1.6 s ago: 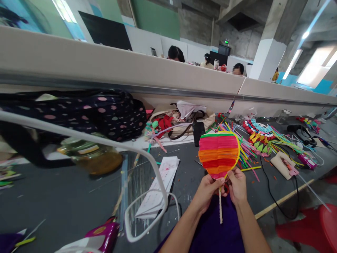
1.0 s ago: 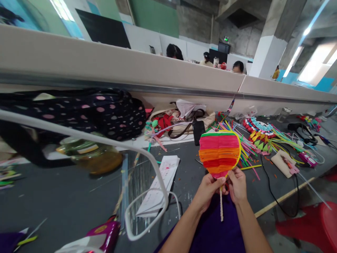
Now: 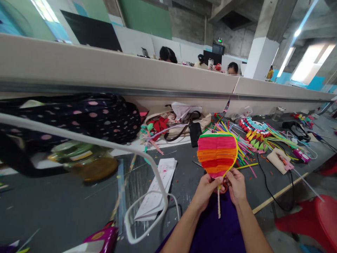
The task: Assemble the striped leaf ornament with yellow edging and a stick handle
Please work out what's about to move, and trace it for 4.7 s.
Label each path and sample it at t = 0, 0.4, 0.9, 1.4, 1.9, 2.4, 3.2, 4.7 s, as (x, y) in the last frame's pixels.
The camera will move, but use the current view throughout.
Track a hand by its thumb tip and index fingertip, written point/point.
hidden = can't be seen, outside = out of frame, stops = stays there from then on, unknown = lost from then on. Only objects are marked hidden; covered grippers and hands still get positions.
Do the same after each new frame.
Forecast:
striped leaf ornament with yellow edging and stick handle: (217, 155) (218, 156) (219, 156) (219, 156) (219, 157) (219, 156) (219, 156) (206, 151)
left hand: (225, 178)/(225, 179) (225, 178)/(225, 180) (226, 180)/(227, 179) (226, 181)/(228, 180) (227, 184)/(226, 182) (225, 184)/(226, 181) (225, 185)/(227, 181) (219, 178)/(219, 177)

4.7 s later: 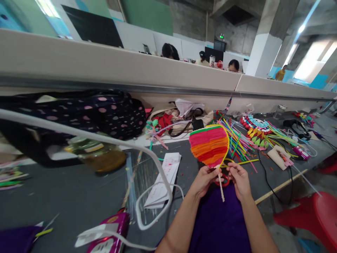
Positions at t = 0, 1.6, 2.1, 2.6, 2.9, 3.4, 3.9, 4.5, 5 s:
striped leaf ornament with yellow edging and stick handle: (210, 146) (214, 146) (214, 146) (215, 148) (216, 149) (217, 149) (218, 150) (219, 150) (226, 154)
pink hot glue gun: (286, 160) (286, 160) (285, 160) (292, 156) (299, 143) (262, 150) (247, 145) (250, 140) (259, 123)
left hand: (222, 171)/(221, 170) (227, 174)/(226, 174) (226, 174)/(225, 175) (227, 175)/(226, 176) (227, 175)/(228, 176) (226, 175)/(227, 176) (227, 176)/(228, 177) (228, 176)/(229, 177) (231, 184)/(232, 182)
right hand: (230, 168)/(229, 166) (293, 167)/(293, 165) (287, 161)/(285, 166) (292, 152)/(290, 153) (291, 149)/(288, 149) (252, 156)/(251, 151) (240, 150)/(238, 142) (242, 147)/(241, 145) (247, 131)/(248, 130)

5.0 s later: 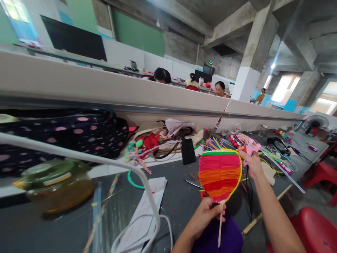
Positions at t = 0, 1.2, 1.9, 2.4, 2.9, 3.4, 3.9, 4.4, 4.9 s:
striped leaf ornament with yellow edging and stick handle: (220, 176) (225, 182) (214, 194) (210, 191) (212, 193) (214, 195) (212, 197) (212, 196) (212, 193)
pink hot glue gun: (250, 145) (249, 146) (235, 156) (228, 155) (229, 157) (228, 159) (229, 156) (230, 155) (231, 154)
left hand: (226, 208)/(226, 206) (228, 219)/(226, 217) (218, 233)/(216, 236) (217, 224)/(214, 226) (220, 228)/(218, 228) (221, 231)/(221, 230) (219, 243)/(228, 224) (217, 245)/(228, 225) (220, 238)/(223, 229)
right hand: (239, 151)/(240, 150) (241, 157)/(241, 155) (227, 165)/(225, 161) (222, 165)/(222, 163) (223, 168)/(222, 164) (223, 169)/(221, 165) (225, 166)/(223, 163) (227, 164)/(225, 161) (227, 162)/(225, 159)

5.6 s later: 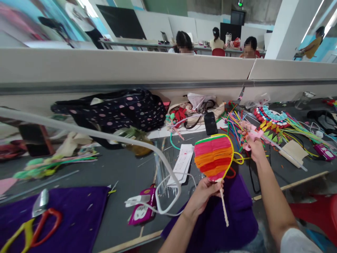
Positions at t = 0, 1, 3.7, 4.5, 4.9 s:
striped leaf ornament with yellow edging and stick handle: (214, 157) (208, 152) stops
pink hot glue gun: (253, 134) (244, 178) (246, 177) (248, 176) (250, 176)
left hand: (223, 185)/(224, 184) (221, 177)/(221, 176) (220, 180)/(220, 177) stops
right hand: (245, 136)/(243, 137) (237, 188)/(233, 179) (238, 186)/(237, 179) (240, 186)/(238, 181) (241, 184)/(238, 173)

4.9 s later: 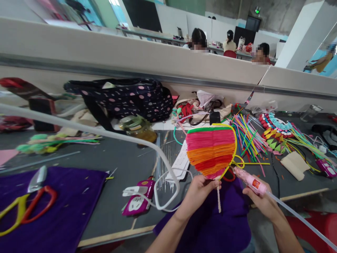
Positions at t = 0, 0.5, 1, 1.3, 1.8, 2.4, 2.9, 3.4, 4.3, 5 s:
striped leaf ornament with yellow edging and stick handle: (211, 152) (211, 153) (212, 154) (212, 154) (212, 154) (210, 156) (210, 158) (209, 159) (209, 160) (208, 158)
pink hot glue gun: (252, 183) (255, 180) (257, 179) (258, 178) (258, 177) (258, 172) (259, 169) (262, 166) (262, 164) (261, 169)
left hand: (223, 183)/(222, 181) (222, 184)/(222, 182) (221, 187)/(222, 185) (221, 187)/(221, 185) (221, 187)/(221, 186) (219, 189)/(219, 189) (218, 191)/(216, 194) (218, 193)/(216, 196) (218, 195)/(215, 200) (218, 192)/(217, 194)
right hand: (243, 190)/(240, 178) (244, 187)/(244, 183) (246, 184)/(244, 179) (247, 183)/(247, 178) (247, 182)/(247, 181) (247, 179)/(244, 170) (248, 175)/(245, 167) (249, 172)/(247, 166) (250, 168)/(247, 161) (249, 173)/(246, 167)

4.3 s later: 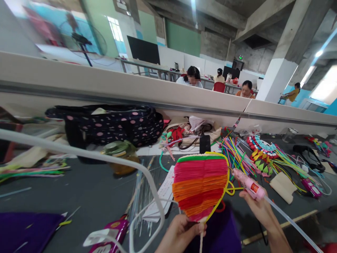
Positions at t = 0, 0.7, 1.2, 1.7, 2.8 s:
striped leaf ornament with yellow edging and stick handle: (201, 186) (199, 184) (199, 182) (198, 180) (197, 178)
pink hot glue gun: (251, 186) (251, 191) (250, 195) (247, 201) (242, 212)
left hand: (209, 225)/(206, 233) (209, 221)/(207, 226) (209, 220)/(208, 223) (210, 219)/(209, 220) (209, 216)/(210, 212)
right hand: (240, 191)/(237, 184) (240, 197)/(238, 191) (238, 203)/(235, 189) (236, 210)/(234, 200) (233, 227)/(228, 212)

